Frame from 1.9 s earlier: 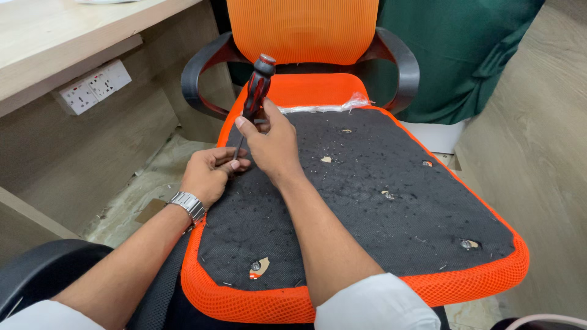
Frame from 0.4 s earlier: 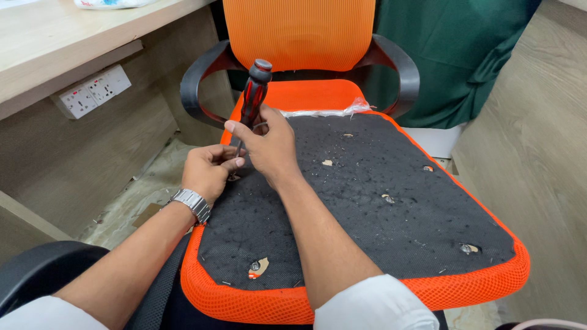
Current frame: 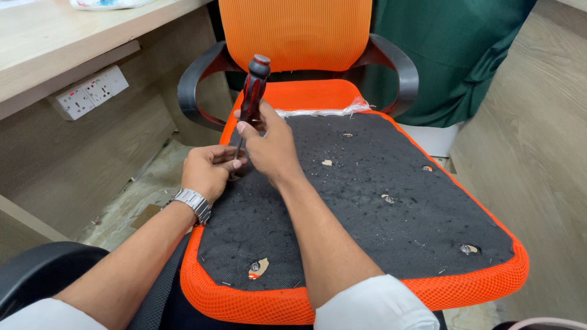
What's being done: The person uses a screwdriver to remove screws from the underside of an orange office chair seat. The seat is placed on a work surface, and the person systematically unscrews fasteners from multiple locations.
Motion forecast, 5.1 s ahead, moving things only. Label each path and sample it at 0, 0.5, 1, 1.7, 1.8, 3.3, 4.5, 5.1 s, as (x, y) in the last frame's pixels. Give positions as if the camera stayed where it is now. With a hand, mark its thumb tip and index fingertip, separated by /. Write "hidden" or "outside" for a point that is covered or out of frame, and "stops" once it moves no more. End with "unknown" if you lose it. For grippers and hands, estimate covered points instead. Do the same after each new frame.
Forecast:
left hand: (238, 161)/(240, 147) (239, 155)/(248, 148) (242, 159)/(237, 155) (244, 165)/(240, 165) (241, 161)/(244, 159) (239, 161)/(250, 155) (241, 159)/(246, 161) (236, 157)/(242, 157)

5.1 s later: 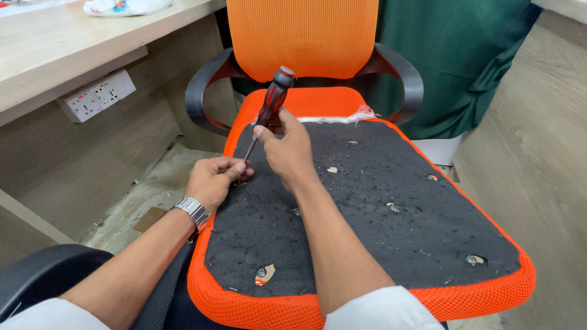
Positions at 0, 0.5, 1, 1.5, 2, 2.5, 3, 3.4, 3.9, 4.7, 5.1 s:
left hand: (243, 165)/(248, 165) (244, 169)/(245, 163) (243, 177)/(245, 166) (248, 175)/(248, 164) (249, 174)/(247, 166) (242, 174)/(256, 162) (249, 163)/(254, 151) (246, 165)/(254, 159) (252, 171)/(240, 169) (251, 174)/(248, 167) (252, 177)/(247, 167)
right hand: (255, 127)/(260, 112) (259, 128)/(262, 112) (250, 131)/(257, 111) (247, 129)/(252, 107) (251, 124)/(252, 108) (251, 123)/(255, 103) (251, 124)/(260, 100) (250, 126)/(263, 101) (250, 125)/(259, 102) (247, 125)/(258, 113) (244, 124)/(257, 116)

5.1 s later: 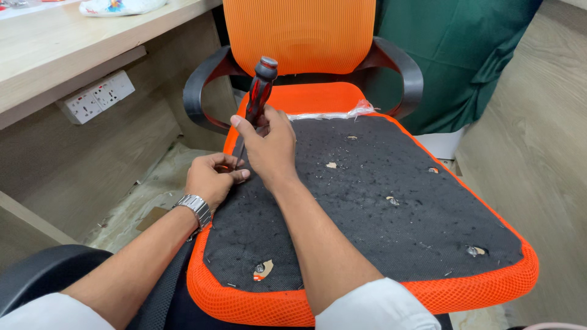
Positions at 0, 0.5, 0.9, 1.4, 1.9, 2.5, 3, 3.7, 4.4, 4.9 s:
red and black screwdriver: (255, 105) (249, 105) (250, 107) (248, 101) (248, 103) (252, 103) (253, 105) (252, 101) (245, 102) (243, 101)
left hand: (246, 175)/(241, 165) (243, 176)/(237, 164) (238, 178)/(231, 166) (239, 166)/(239, 158) (241, 166)/(239, 162) (241, 172)/(238, 166) (246, 172)/(240, 168) (246, 169)/(241, 169) (242, 164)/(242, 155) (240, 163)/(241, 160)
right hand: (236, 121)/(248, 113) (232, 122)/(245, 119) (232, 124)/(244, 122) (235, 126)/(246, 105) (234, 122)/(242, 116) (236, 124)/(250, 109) (236, 123)/(247, 111) (244, 121)/(256, 89) (231, 125)/(240, 107) (229, 125)/(236, 110)

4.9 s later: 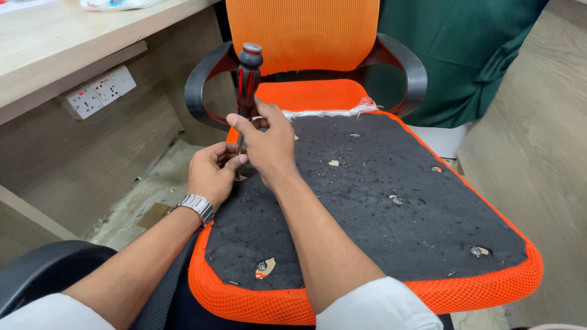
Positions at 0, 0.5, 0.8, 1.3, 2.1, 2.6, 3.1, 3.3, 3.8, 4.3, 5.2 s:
red and black screwdriver: (245, 96) (251, 98) (246, 95) (252, 95) (247, 95) (278, 98) (304, 101) (306, 100) (317, 99) (327, 96) (329, 99)
orange seat cushion with black underside: (357, 200) (357, 200) (357, 200) (357, 200) (361, 200) (394, 219) (412, 228) (415, 229) (424, 234) (446, 243) (449, 252)
left hand: (241, 160)/(242, 156) (245, 162)/(248, 156) (247, 165)/(248, 156) (246, 167)/(244, 157) (251, 163)/(258, 155) (278, 167)/(285, 160) (295, 173)/(299, 164) (293, 172)/(292, 166) (297, 170)/(300, 167) (312, 165)/(315, 163) (321, 150)/(324, 141)
right hand: (230, 120)/(238, 106) (236, 118)/(244, 102) (235, 116)/(238, 111) (237, 116)/(248, 99) (240, 119)/(254, 93) (268, 120)/(285, 94) (294, 122)/(300, 104) (297, 119)/(300, 100) (312, 115)/(307, 102) (308, 113)/(316, 102) (310, 120)/(324, 109)

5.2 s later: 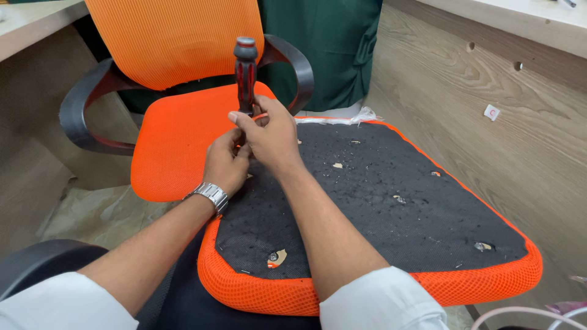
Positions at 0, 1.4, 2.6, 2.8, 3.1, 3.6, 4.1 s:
red and black screwdriver: (246, 95) (264, 95) (258, 97) stops
left hand: (249, 142)/(250, 134) (254, 146)/(253, 149) (251, 143)/(259, 149) (253, 144)/(258, 145) (253, 144)/(259, 148) (253, 147)/(260, 152) (257, 150)/(259, 153)
right hand: (233, 115)/(244, 104) (247, 112)/(258, 96) (246, 114)/(249, 95) (241, 118)/(249, 105) (248, 114)/(251, 87) (250, 119)/(255, 98) (246, 123)/(251, 110)

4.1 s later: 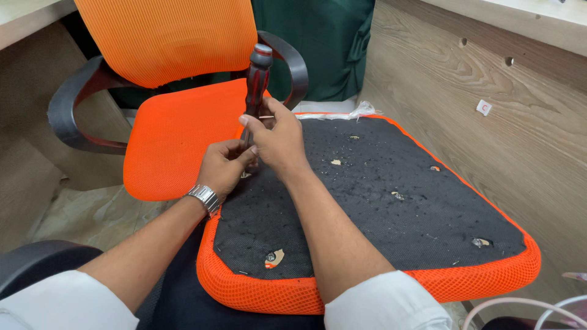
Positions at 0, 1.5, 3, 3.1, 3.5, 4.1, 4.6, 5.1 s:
right hand: (246, 121)/(251, 108) (240, 122)/(249, 116) (241, 122)/(254, 115) (245, 119)/(248, 110) (242, 123)/(256, 115) (249, 114)/(253, 96) (248, 119)/(248, 100) (247, 122)/(251, 106)

